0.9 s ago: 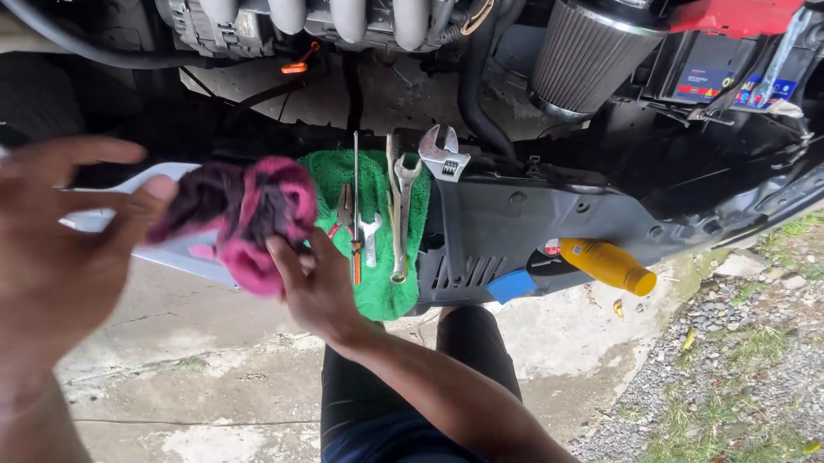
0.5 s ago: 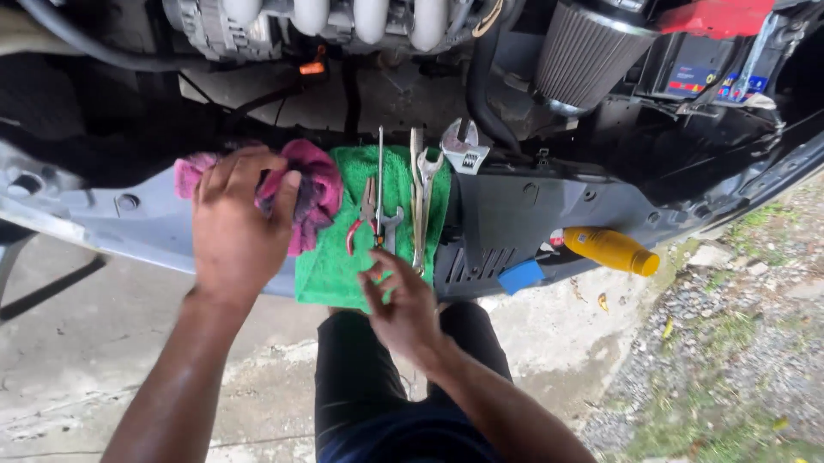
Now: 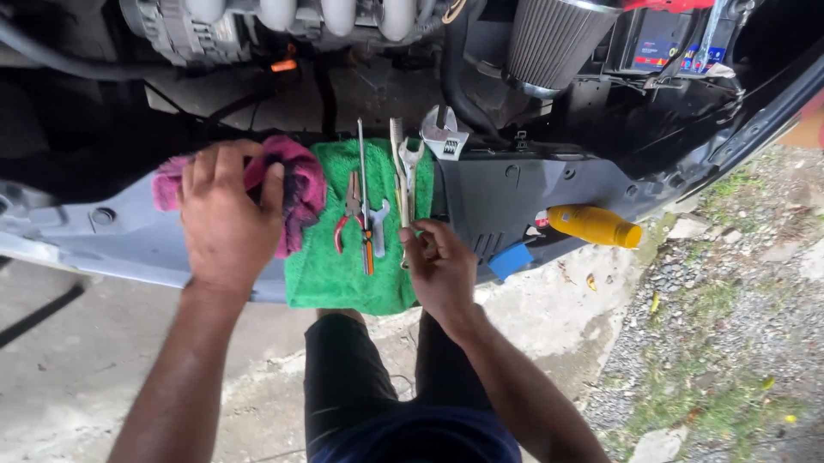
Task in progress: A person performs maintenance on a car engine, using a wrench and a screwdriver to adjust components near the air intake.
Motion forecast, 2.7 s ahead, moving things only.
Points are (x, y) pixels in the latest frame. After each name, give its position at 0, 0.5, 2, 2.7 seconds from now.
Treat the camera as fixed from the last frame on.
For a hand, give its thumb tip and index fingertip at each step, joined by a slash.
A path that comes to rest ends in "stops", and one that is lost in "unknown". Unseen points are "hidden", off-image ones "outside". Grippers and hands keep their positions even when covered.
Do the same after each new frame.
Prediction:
pink stained rag: (255, 190) (252, 187) (262, 168) (256, 185)
right hand: (400, 238)/(409, 229) (770, 285)/(781, 246) unknown

